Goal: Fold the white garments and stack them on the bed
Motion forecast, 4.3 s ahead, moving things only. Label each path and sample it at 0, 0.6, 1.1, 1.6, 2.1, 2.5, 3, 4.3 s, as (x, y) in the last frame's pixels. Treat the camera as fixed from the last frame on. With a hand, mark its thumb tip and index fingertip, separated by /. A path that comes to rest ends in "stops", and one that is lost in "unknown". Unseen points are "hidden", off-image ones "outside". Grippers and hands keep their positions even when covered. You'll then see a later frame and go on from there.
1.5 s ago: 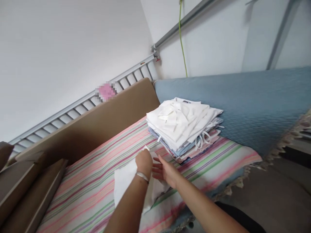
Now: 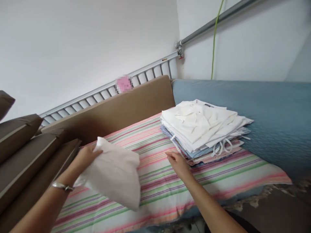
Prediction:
white collared shirt: (114, 173) (134, 185) (138, 186) (142, 184) (140, 183) (139, 177) (140, 182) (136, 179)
left hand: (104, 151)/(101, 153) (160, 178)/(158, 171) (108, 195)/(108, 197) (115, 198)/(115, 203) (114, 196)/(115, 201) (144, 190)/(149, 186) (121, 159)/(125, 151) (119, 171)/(120, 175)
right hand: (168, 156)/(165, 153) (157, 164)/(154, 168) (155, 174)/(154, 168) (157, 168)/(155, 156) (151, 187)/(147, 175) (138, 171)/(138, 168) (148, 171)/(147, 166) (134, 180)/(132, 172)

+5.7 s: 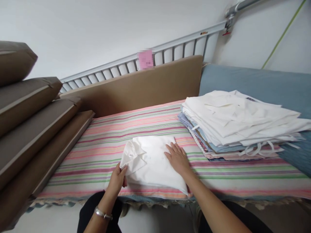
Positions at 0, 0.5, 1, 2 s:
left hand: (127, 165)/(127, 167) (133, 176)/(130, 169) (130, 176)/(128, 168) (119, 174)/(118, 167)
right hand: (166, 152)/(167, 145) (166, 153)/(166, 145) (166, 153)/(166, 145) (193, 188)/(183, 182)

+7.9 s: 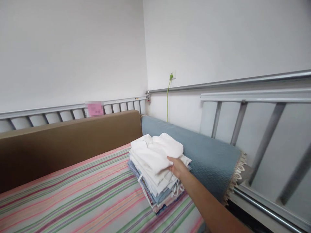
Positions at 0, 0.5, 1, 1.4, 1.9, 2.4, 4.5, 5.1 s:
white collared shirt: (155, 153) (158, 153) (156, 152) (146, 139) (122, 224) outside outside outside
right hand: (166, 158)/(166, 152) (177, 147)/(175, 149) (170, 141)/(170, 139) (158, 124)/(158, 121) (114, 154)/(114, 150) (116, 227)/(115, 220) outside (115, 220)/(114, 214)

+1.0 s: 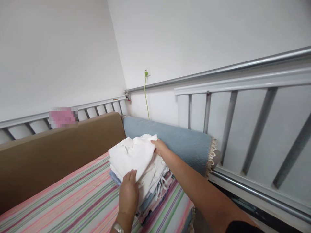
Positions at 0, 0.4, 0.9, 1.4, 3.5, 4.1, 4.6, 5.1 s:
white collared shirt: (136, 155) (119, 146) outside outside outside outside outside outside
left hand: (134, 180)/(137, 170) (100, 156)/(105, 155) outside unknown
right hand: (149, 140)/(150, 138) (132, 125)/(132, 122) (68, 178)/(71, 171) outside outside outside (75, 224)/(73, 211) (64, 232)/outside

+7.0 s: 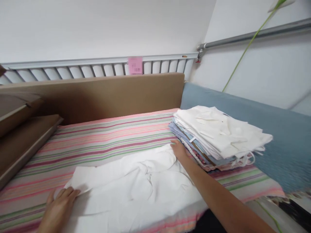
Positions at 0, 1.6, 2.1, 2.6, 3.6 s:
white collared shirt: (136, 191) (134, 193) (155, 187) (166, 179) (167, 178)
left hand: (73, 198)/(82, 193) (75, 187)/(70, 193) (137, 148)/(132, 149) (156, 171)/(146, 162) (159, 192)/(157, 177)

